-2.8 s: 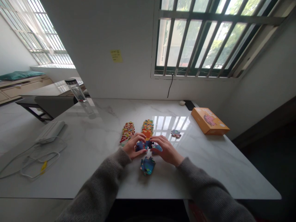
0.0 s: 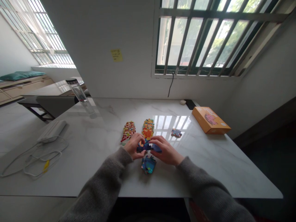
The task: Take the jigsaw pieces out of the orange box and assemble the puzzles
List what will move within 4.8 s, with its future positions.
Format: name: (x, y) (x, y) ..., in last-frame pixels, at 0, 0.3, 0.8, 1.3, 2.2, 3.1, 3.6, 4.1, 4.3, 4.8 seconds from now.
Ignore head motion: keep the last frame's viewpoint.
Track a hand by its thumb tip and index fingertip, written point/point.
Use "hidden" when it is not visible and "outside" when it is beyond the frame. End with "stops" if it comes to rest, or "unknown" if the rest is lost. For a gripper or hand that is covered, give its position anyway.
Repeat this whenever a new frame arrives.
pink jigsaw piece: hidden hidden hidden hidden (141, 145) (142, 144) (148, 143) (176, 131) stops
right hand: (151, 152)/(148, 144) (154, 150)/(152, 145) (160, 152)/(157, 149) (159, 148)/(155, 141) (154, 149)/(153, 143) (158, 149)/(154, 141) (152, 150)/(150, 144) (178, 134)/(177, 132) (178, 135)/(177, 134) (155, 155)/(151, 143)

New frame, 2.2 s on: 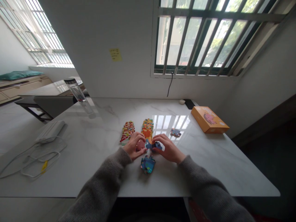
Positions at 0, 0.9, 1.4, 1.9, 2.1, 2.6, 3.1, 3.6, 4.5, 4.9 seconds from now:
pink jigsaw piece: (141, 145) (141, 144) (148, 143) (175, 131) (175, 131) (176, 132) (176, 132) (176, 132) hidden hidden
orange patterned jigsaw piece: hidden hidden (141, 146) (142, 146) (142, 146) (142, 146) (144, 143) (148, 143) (176, 131) (176, 131)
left hand: (144, 148)/(144, 143) (138, 149)/(140, 144) (144, 150)/(146, 144) (138, 150)/(140, 144) (137, 151)/(140, 144) (138, 149)/(140, 144) (142, 147)/(143, 142) (144, 150)/(146, 143) (137, 151)/(140, 147) (138, 149)/(141, 143)
right hand: (154, 148)/(152, 143) (158, 149)/(154, 140) (152, 150)/(149, 143) (177, 133)/(177, 132) (177, 134)/(177, 133) (155, 154)/(151, 143) (152, 152)/(150, 138) (151, 150)/(150, 144) (177, 134)/(177, 134) (163, 138)/(161, 134)

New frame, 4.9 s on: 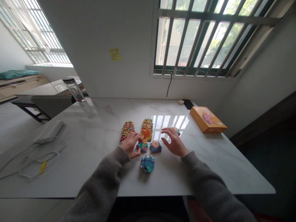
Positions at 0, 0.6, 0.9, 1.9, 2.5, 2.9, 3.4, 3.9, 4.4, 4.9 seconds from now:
left hand: (137, 148)/(140, 143) (139, 148)/(143, 142) (138, 151)/(141, 145) (138, 149)/(141, 145) (142, 145)/(144, 140) (140, 147)/(144, 142) (140, 150)/(143, 147) (141, 150)/(141, 147) (146, 149)/(146, 145) (141, 152)/(142, 145)
right hand: (163, 138)/(161, 134) (157, 147)/(154, 144) (159, 151)/(155, 148) (172, 134)/(171, 132) (150, 148)/(146, 142) (157, 146)/(155, 144) (158, 152)/(155, 148) (158, 153)/(157, 147) (151, 151)/(148, 144) (159, 150)/(157, 148)

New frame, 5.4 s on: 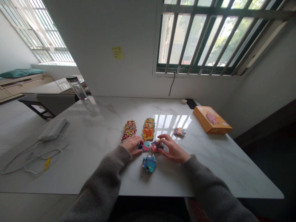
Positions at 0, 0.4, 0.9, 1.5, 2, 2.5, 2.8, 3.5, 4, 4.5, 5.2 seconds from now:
dark blue jigsaw piece: hidden hidden hidden hidden (144, 146) (146, 140) (150, 142) (180, 129) (178, 130) (180, 131) hidden
peach and blue jigsaw piece: hidden hidden hidden hidden hidden (144, 148) (143, 149) (144, 146) (144, 146) (144, 144) (164, 134)
left hand: (141, 151)/(142, 145) (141, 150)/(141, 146) (141, 155)/(142, 148) (146, 151)/(149, 146) (140, 152)/(142, 145) (141, 146)/(142, 142) (145, 149)/(147, 145) (143, 149)/(144, 144) (141, 151)/(142, 144) (140, 147)/(140, 142) (143, 145)/(144, 143)
right hand: (160, 149)/(157, 145) (160, 149)/(156, 144) (160, 148)/(156, 144) (152, 152)/(149, 146) (159, 150)/(156, 147) (157, 146)/(154, 136) (153, 149)/(151, 143) (180, 132)/(181, 130) (175, 133)/(174, 129) (154, 149)/(150, 142) (165, 138)/(166, 134)

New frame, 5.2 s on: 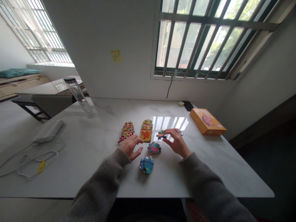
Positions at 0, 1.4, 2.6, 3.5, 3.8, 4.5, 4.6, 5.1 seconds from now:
peach and blue jigsaw piece: (161, 135) (177, 132) stops
bunch of teal and blue jigsaw pieces: (147, 165) (146, 165) (137, 151) (143, 150) (154, 144) (155, 147) stops
left hand: (141, 147)/(142, 145) (140, 171)/(148, 163) (133, 156)/(134, 150) (140, 155)/(141, 151) (146, 143)/(149, 141) (151, 150)/(151, 147) (152, 152)/(151, 147) (148, 155)/(146, 149)
right hand: (163, 139)/(163, 135) (170, 139)/(167, 136) (159, 146)/(155, 144) (156, 145)/(152, 140) (156, 143)/(153, 134) (158, 150)/(155, 142) (157, 152)/(154, 145) (162, 153)/(160, 144)

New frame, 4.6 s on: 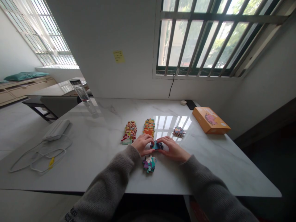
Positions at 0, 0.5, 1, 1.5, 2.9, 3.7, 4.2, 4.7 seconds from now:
bunch of teal and blue jigsaw pieces: (157, 146) (157, 145) (157, 145) (158, 144) (140, 147) stops
left hand: (154, 150)/(154, 145) (150, 153)/(149, 147) (151, 149)/(151, 145) (152, 150)/(152, 146) (144, 149)/(146, 143) (138, 152)/(141, 144) (143, 150)/(145, 143) (123, 150)/(123, 138)
right hand: (159, 150)/(156, 144) (164, 152)/(163, 142) (165, 148)/(163, 146) (165, 148)/(163, 146) (159, 153)/(155, 135) (160, 153)/(156, 134) (153, 151)/(149, 139) (155, 148)/(153, 140)

